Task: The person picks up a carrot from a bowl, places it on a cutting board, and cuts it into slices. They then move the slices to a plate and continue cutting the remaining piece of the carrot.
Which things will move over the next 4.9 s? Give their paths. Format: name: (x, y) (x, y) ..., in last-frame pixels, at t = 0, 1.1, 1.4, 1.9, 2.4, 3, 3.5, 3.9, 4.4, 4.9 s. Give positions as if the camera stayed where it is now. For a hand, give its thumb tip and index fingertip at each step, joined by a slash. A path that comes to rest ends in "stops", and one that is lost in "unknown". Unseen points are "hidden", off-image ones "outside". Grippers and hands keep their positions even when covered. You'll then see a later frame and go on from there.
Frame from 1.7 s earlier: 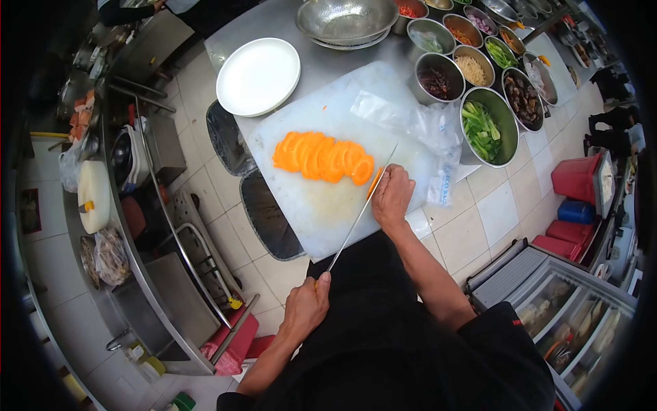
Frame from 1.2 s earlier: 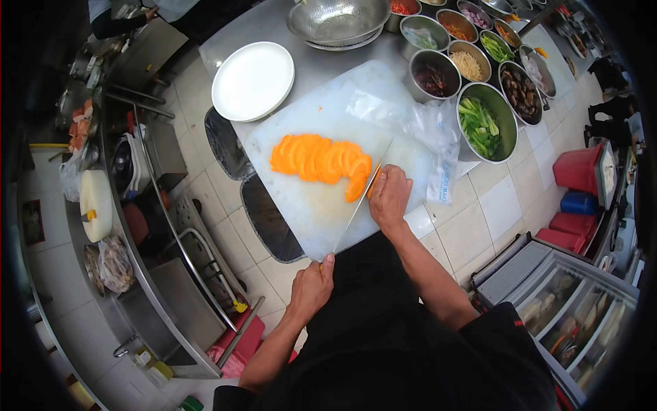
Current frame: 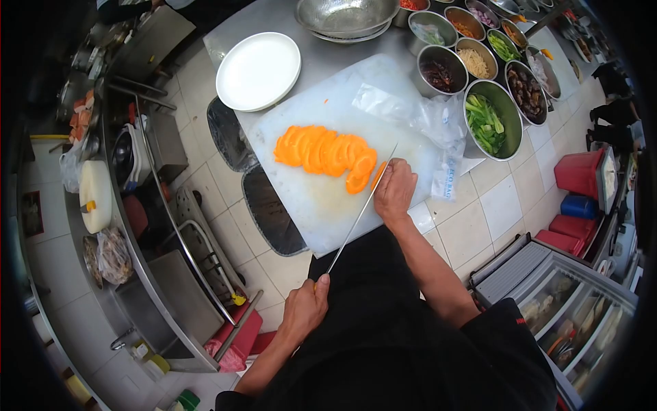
long knife with yellow handle: (351, 231) (359, 221) (356, 226) (357, 220) (358, 223) (359, 216) (358, 226) (358, 223) (361, 214) (359, 224)
left hand: (325, 273)/(315, 293) (335, 260)/(326, 281) (331, 266)/(321, 287) (337, 256)/(325, 274) (332, 263)/(322, 284) (337, 250)/(327, 269) (330, 268)/(320, 288) (337, 258)/(325, 276) (340, 246)/(331, 263) (332, 261)/(322, 281)
right hand: (388, 164)/(387, 162) (384, 175)/(387, 168) (384, 175)/(385, 168) (385, 175)/(385, 169) (385, 175)/(386, 170) (385, 175)/(386, 171) (385, 176)/(388, 171) (384, 175)/(387, 171) (384, 181)/(386, 174) (384, 181)/(385, 176)

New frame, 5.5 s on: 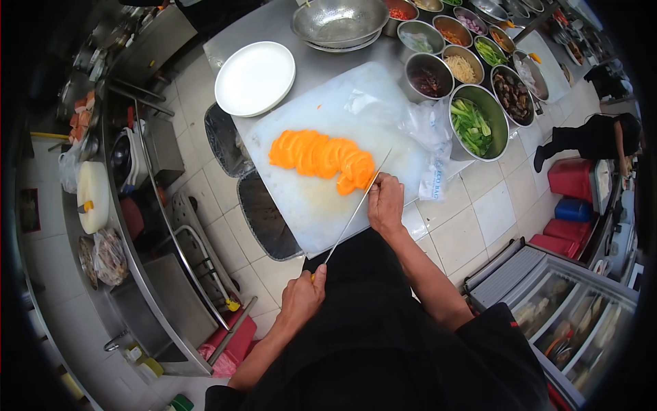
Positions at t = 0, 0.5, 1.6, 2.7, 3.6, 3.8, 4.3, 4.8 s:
left hand: (323, 264)/(312, 282) (326, 247)/(319, 265) (322, 252)/(316, 270) (318, 266)/(308, 286) (326, 243)/(317, 263) (326, 246)/(318, 266) (324, 246)/(316, 268) (320, 253)/(312, 276)

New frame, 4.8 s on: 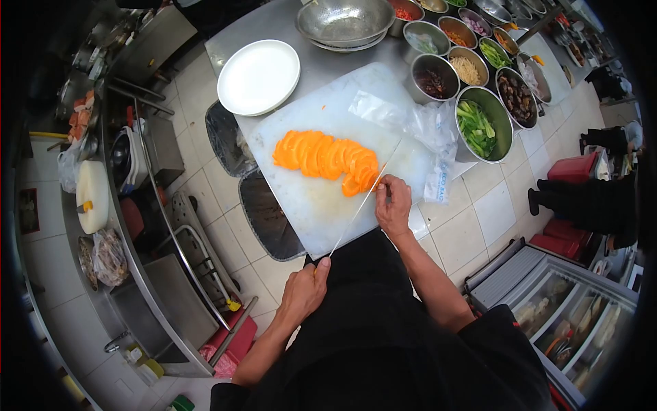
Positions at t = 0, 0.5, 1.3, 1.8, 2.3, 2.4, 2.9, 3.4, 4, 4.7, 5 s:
long knife with yellow handle: (351, 223) (350, 225) (358, 214) (320, 208) (233, 229) (229, 233) (267, 234) (264, 209) (340, 144) (335, 140) (335, 140)
thin carrot slice: hidden hidden hidden hidden (238, 167) (234, 173) (299, 188) (360, 177) hidden hidden hidden
left hand: (326, 256)/(317, 278) (324, 260)/(314, 282) (335, 240)/(326, 263) (300, 254)/(286, 268) (237, 272)/(238, 286) (233, 276)/(232, 289) (254, 275)/(243, 283) (258, 253)/(252, 270) (331, 194)/(312, 202) (441, 190)/(432, 182) (478, 229)/(456, 224)
right hand: (381, 183)/(382, 179) (380, 182)/(381, 179) (385, 184)/(384, 178) (383, 188)/(386, 176) (281, 230)/(271, 221) (270, 226)/(258, 215) (313, 199)/(293, 190) (373, 186)/(359, 173) (415, 238)/(417, 234) (474, 257)/(476, 253) (522, 199)/(521, 191)

